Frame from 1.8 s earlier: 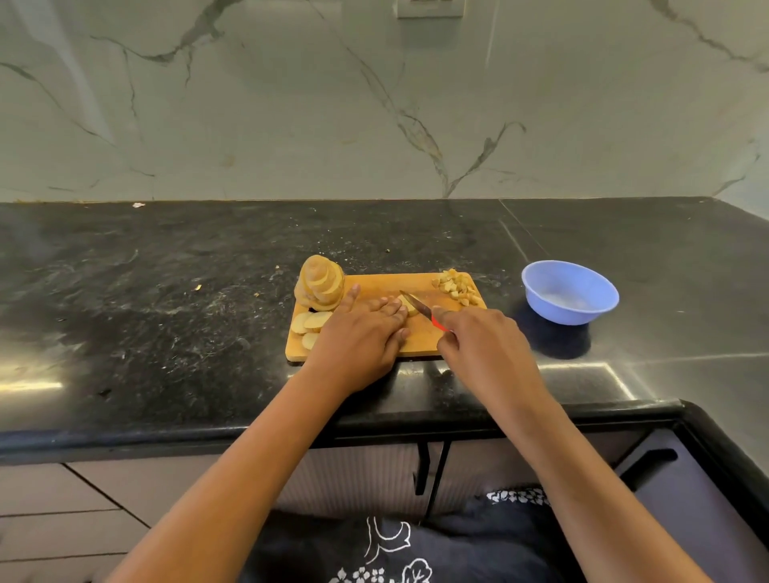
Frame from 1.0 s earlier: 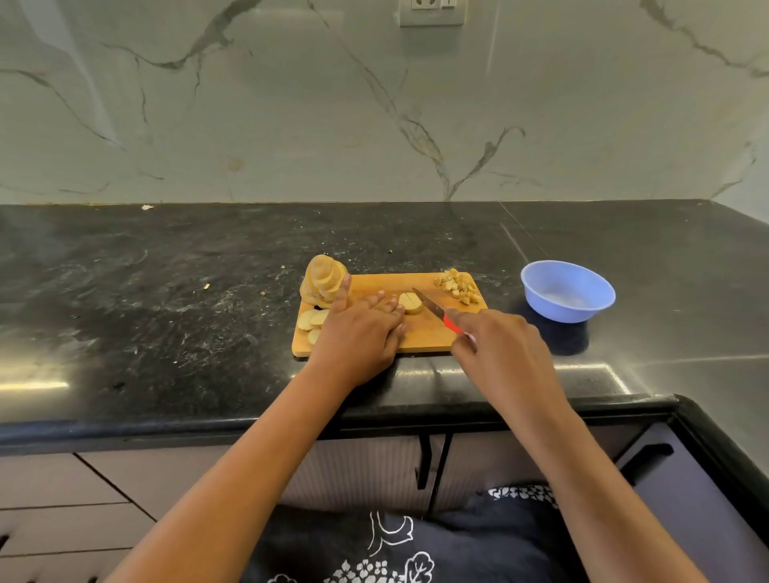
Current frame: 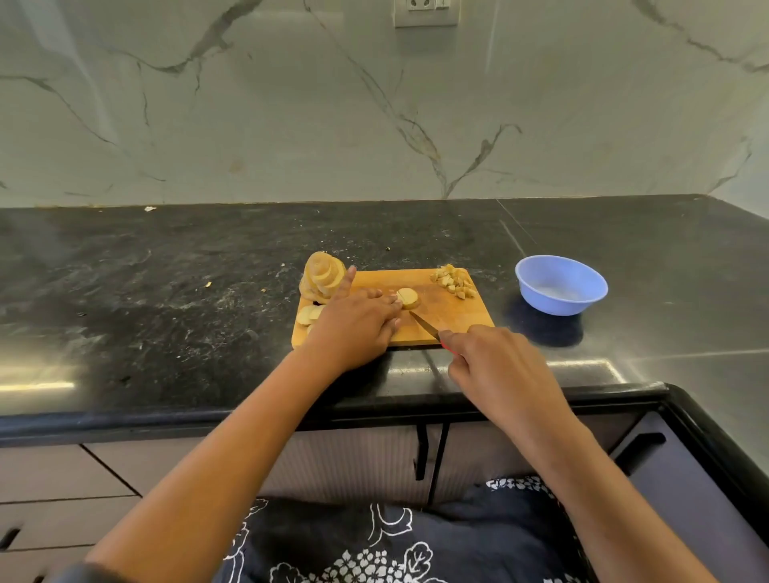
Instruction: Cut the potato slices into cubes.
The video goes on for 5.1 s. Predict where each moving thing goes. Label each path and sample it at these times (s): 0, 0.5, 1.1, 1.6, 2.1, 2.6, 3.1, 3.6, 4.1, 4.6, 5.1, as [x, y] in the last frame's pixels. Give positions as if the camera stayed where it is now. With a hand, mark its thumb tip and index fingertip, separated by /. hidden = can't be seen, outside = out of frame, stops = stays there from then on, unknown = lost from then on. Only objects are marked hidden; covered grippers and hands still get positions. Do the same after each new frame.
red-handled knife: [440, 338] [472, 323] [444, 310] [426, 311] [421, 317] [426, 307] [404, 303] [427, 308] [409, 308] [417, 319] [455, 308]
left hand: [400, 316]/[405, 297] [396, 299]/[427, 287] [408, 295]/[402, 277] [407, 311]/[403, 280] [406, 309]/[405, 278] [404, 313]/[401, 283] [403, 312]/[401, 285] [402, 311]/[399, 281] [399, 310]/[396, 283] [398, 311]/[394, 285] [419, 305]/[422, 286]
right hand: [449, 339]/[429, 310] [487, 344]/[469, 310] [450, 316]/[442, 285] [431, 311]/[428, 279] [424, 326]/[422, 289] [434, 309]/[432, 273] [411, 306]/[408, 290] [433, 313]/[432, 276] [413, 307]/[411, 281] [426, 326]/[419, 286] [468, 326]/[458, 298]

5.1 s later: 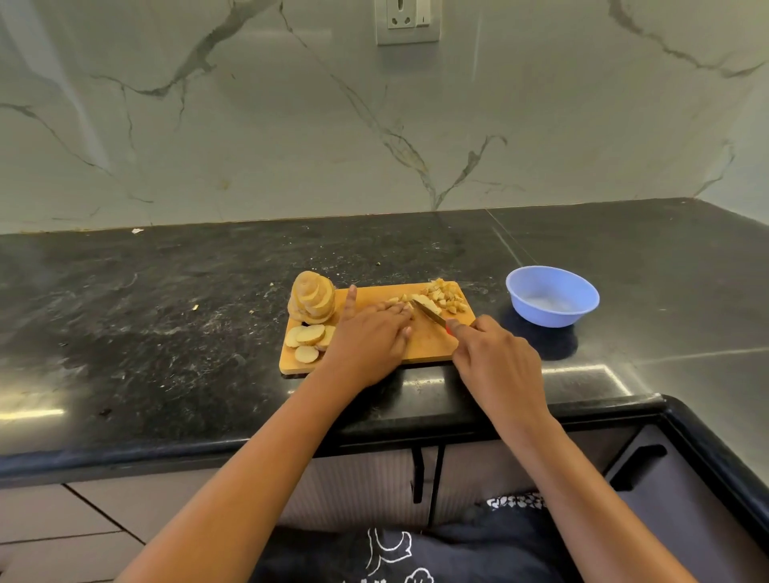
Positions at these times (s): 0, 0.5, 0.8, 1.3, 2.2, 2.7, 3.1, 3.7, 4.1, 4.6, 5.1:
red-handled knife: [446, 325] [448, 326] [439, 326] [424, 326] [413, 323] [413, 335] [440, 322] [470, 313] [478, 307] [472, 307] [465, 328]
potato slice: [405, 304] [400, 304] [399, 310] [394, 312] [400, 311] [409, 317] [425, 299] hidden hidden hidden hidden
left hand: [409, 322]/[412, 302] [392, 291]/[392, 288] [398, 300]/[391, 296] [387, 302]/[382, 298] [387, 305]/[378, 304] [371, 305]/[372, 283] [384, 311]/[385, 296] [425, 308]/[426, 267] [452, 307]/[463, 278] [412, 297]/[421, 266] [397, 305]/[399, 276]
right hand: [460, 342]/[449, 313] [459, 341]/[452, 314] [449, 346]/[442, 317] [434, 338]/[427, 310] [425, 331]/[418, 301] [426, 367]/[418, 337] [456, 336]/[445, 311] [485, 329]/[475, 306] [496, 325]/[486, 305] [491, 327]/[481, 306] [486, 335]/[477, 319]

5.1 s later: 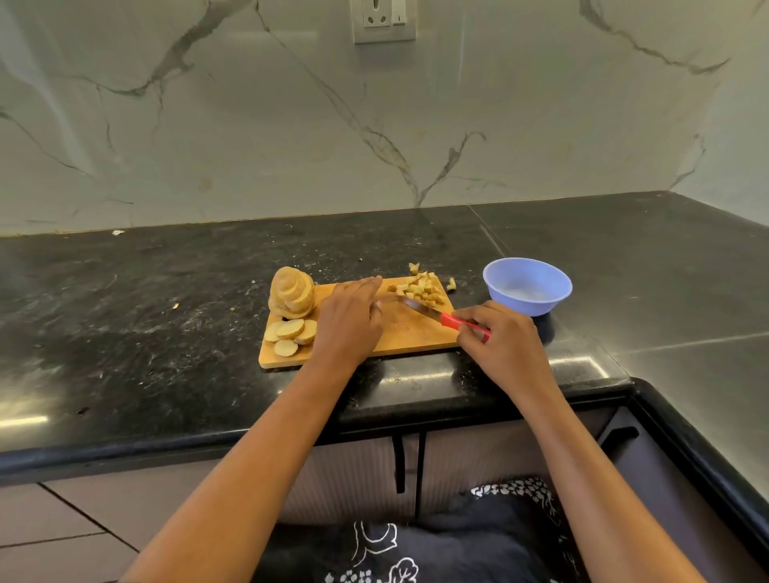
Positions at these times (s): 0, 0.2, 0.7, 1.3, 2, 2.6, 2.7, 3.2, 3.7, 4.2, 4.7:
red-handled knife: [442, 319] [445, 312] [479, 279] [482, 253] [499, 252] [517, 243] [518, 243] [489, 259] [458, 288] [460, 284] [450, 285]
small potato pieces: [452, 285] [452, 285] [452, 285] [452, 285] [452, 285] [460, 285] [460, 271] [409, 275] hidden hidden hidden
left hand: [376, 298]/[378, 269] [384, 298]/[380, 274] [398, 276]/[388, 240] [411, 273]/[420, 273] [421, 273]/[433, 260] [458, 282]/[462, 276] [458, 269]/[459, 265] [399, 278]/[412, 267] [416, 286]/[403, 268] [410, 288]/[404, 252] [429, 289]/[440, 256]
right hand: [462, 325]/[453, 309] [464, 322]/[458, 308] [496, 288]/[489, 281] [498, 263]/[494, 254] [515, 264]/[509, 256] [530, 256]/[526, 248] [530, 257]/[526, 248] [504, 268]/[500, 260] [472, 288]/[468, 289] [473, 292]/[468, 279] [472, 308]/[459, 286]

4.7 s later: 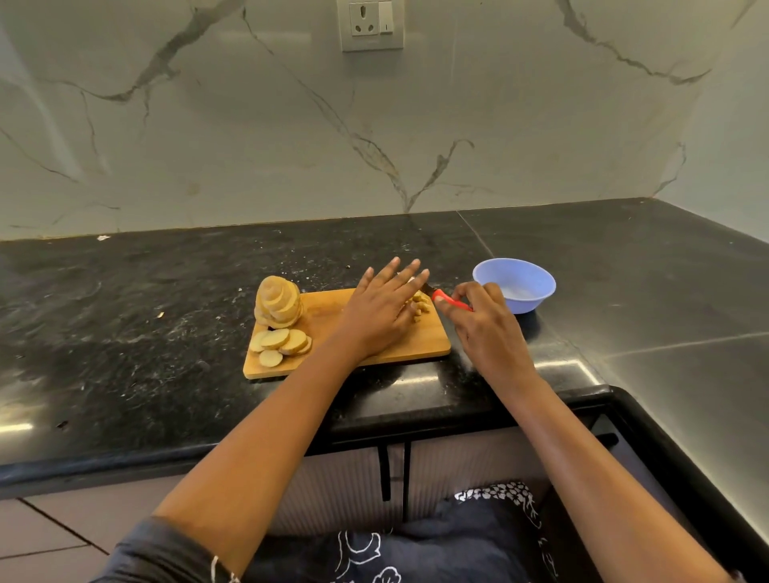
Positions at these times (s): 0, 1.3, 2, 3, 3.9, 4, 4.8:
red-handled knife: [435, 295] [394, 286] [389, 291] [399, 320] [395, 322] [395, 321] [401, 292]
potato slice: [275, 338] [275, 338] [275, 339] [365, 315] [362, 315] [364, 313] [367, 290]
left hand: [414, 299]/[425, 265] [257, 323]/[251, 302] [289, 341]/[272, 324] [366, 310]/[363, 305] [367, 327]/[370, 310] [367, 324]/[369, 309] [373, 308]/[366, 282]
right hand: [456, 317]/[444, 296] [408, 298]/[405, 279] [402, 301]/[402, 282] [418, 328]/[408, 303] [414, 326]/[394, 308] [413, 330]/[393, 307] [418, 294]/[399, 279]

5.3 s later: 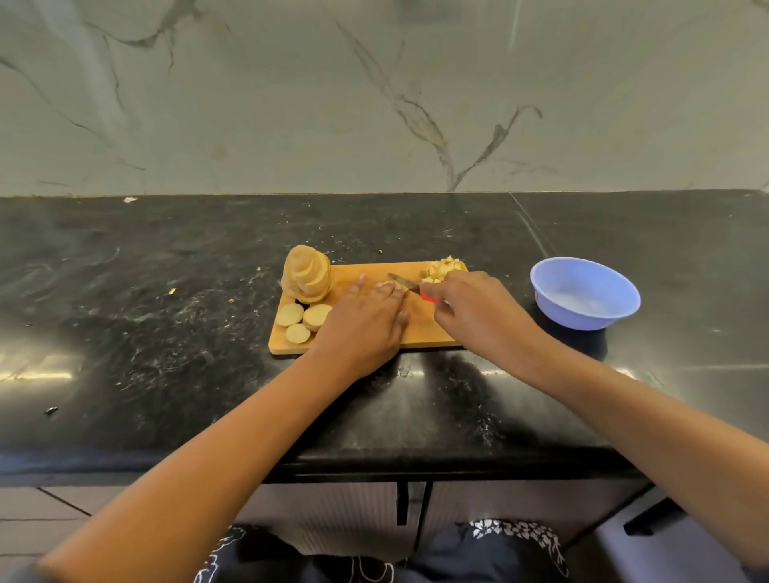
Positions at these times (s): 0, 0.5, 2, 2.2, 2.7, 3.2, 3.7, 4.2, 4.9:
red-handled knife: [421, 290] [456, 307] [423, 297] [417, 297] [449, 324] [478, 297] [475, 285] [482, 281] [486, 278]
left hand: [406, 307]/[402, 277] [402, 302]/[402, 272] [390, 301]/[396, 278] [390, 303]/[395, 278] [390, 301]/[397, 280] [434, 302]/[405, 270] [421, 286]/[405, 257] [431, 274]/[418, 270] [413, 271]/[417, 265]
right hand: [440, 293]/[413, 284] [480, 306]/[445, 289] [441, 300]/[414, 278] [432, 301]/[408, 286] [465, 331]/[435, 306] [494, 312]/[483, 287] [493, 299]/[483, 273] [498, 293]/[490, 270] [503, 293]/[494, 269]

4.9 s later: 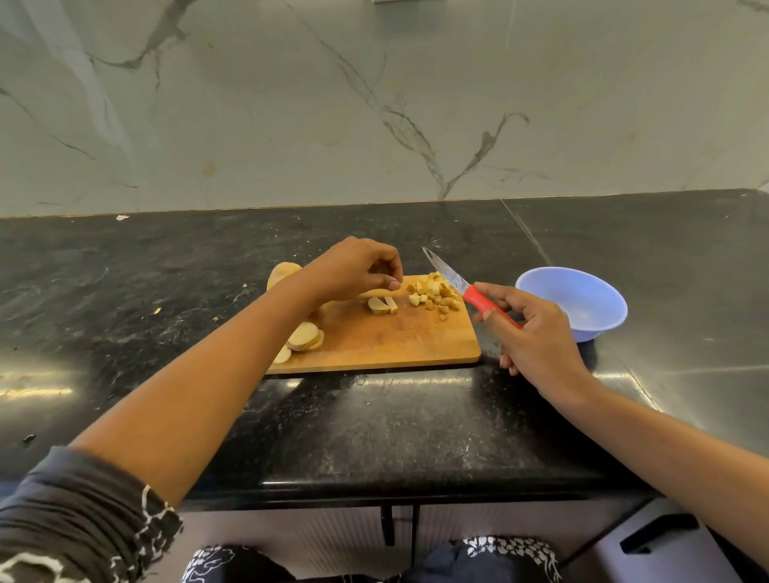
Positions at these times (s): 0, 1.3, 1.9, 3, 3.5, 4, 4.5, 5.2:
red-handled knife: [467, 292] [461, 297] [432, 310] [411, 316] [412, 325] [415, 310] [397, 313] [423, 312]
left hand: [396, 285]/[401, 279] [376, 308]/[398, 297] [385, 306]/[375, 293] [389, 323]/[386, 290] [388, 324]/[388, 289] [381, 319]/[383, 288] [380, 322]/[385, 290] [376, 320]/[382, 296]
right hand: [485, 307]/[476, 282] [478, 313]/[469, 284] [445, 317]/[424, 287] [421, 325]/[400, 293] [417, 339]/[401, 295] [429, 322]/[408, 294] [405, 323]/[386, 292] [435, 330]/[416, 292]

